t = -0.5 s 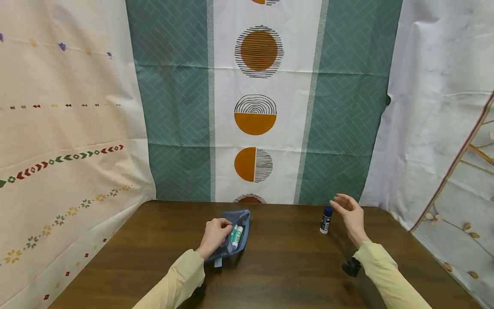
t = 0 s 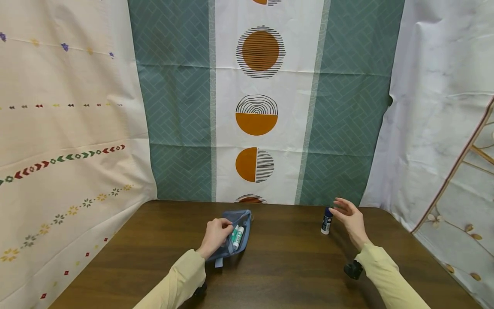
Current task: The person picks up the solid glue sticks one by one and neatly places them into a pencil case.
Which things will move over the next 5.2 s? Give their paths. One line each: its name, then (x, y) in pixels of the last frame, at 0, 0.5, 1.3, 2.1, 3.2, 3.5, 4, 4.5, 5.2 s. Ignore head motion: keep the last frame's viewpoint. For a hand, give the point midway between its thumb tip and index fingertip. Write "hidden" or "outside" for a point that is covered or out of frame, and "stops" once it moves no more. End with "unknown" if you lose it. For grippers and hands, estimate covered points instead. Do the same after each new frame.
dark blue glue stick with white base: (327, 221) (327, 221) (327, 221) (327, 221) (313, 216) (306, 218) (293, 222) (284, 224) (270, 226)
right hand: (334, 205) (331, 209) (327, 213) (327, 213) (314, 208) (309, 208) (295, 212) (286, 214) (272, 216)

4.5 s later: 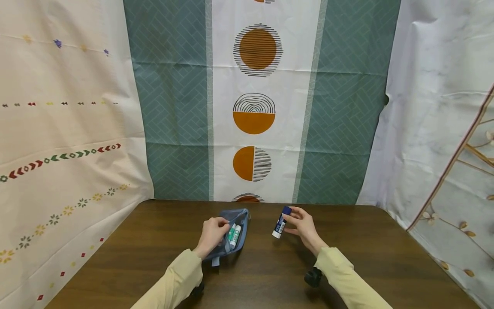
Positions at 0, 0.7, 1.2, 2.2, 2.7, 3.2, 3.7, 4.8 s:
dark blue glue stick with white base: (282, 222) (267, 225) (261, 227) (245, 229) (243, 233) (242, 235) (241, 235) (237, 233)
right hand: (284, 213) (270, 215) (263, 217) (247, 219) (245, 223) (244, 225) (241, 229) (239, 234)

